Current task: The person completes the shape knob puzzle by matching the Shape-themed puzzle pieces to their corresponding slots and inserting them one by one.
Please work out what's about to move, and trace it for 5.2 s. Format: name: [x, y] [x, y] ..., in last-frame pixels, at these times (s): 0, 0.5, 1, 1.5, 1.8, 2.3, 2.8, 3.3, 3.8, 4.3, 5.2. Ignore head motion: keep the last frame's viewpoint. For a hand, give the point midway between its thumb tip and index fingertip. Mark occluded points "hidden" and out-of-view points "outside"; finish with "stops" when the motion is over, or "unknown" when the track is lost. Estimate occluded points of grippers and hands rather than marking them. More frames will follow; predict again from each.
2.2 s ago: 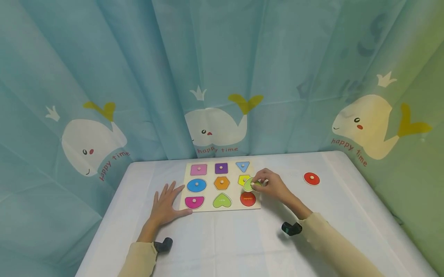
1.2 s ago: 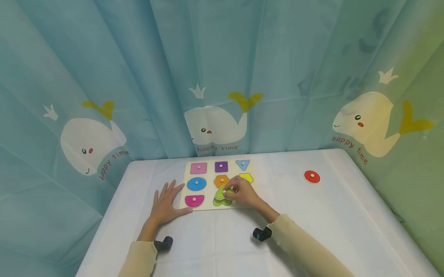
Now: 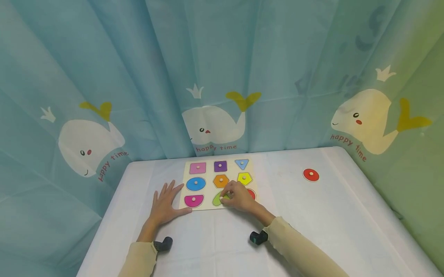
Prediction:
right hand: [220, 199] [220, 200] [223, 197] [240, 185] [254, 178] [274, 169] [298, 164] [312, 166] [313, 174] stops

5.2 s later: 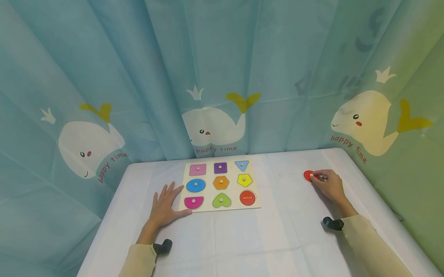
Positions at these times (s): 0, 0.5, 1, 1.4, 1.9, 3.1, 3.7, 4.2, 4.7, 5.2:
red round puzzle piece: [312, 176] [311, 177] [311, 177] [307, 175] [297, 174] [262, 184] [252, 192] [248, 197] stops
right hand: [314, 177] [314, 177] [313, 177] [310, 176] [300, 174] [263, 185] [253, 194] [249, 198] stops

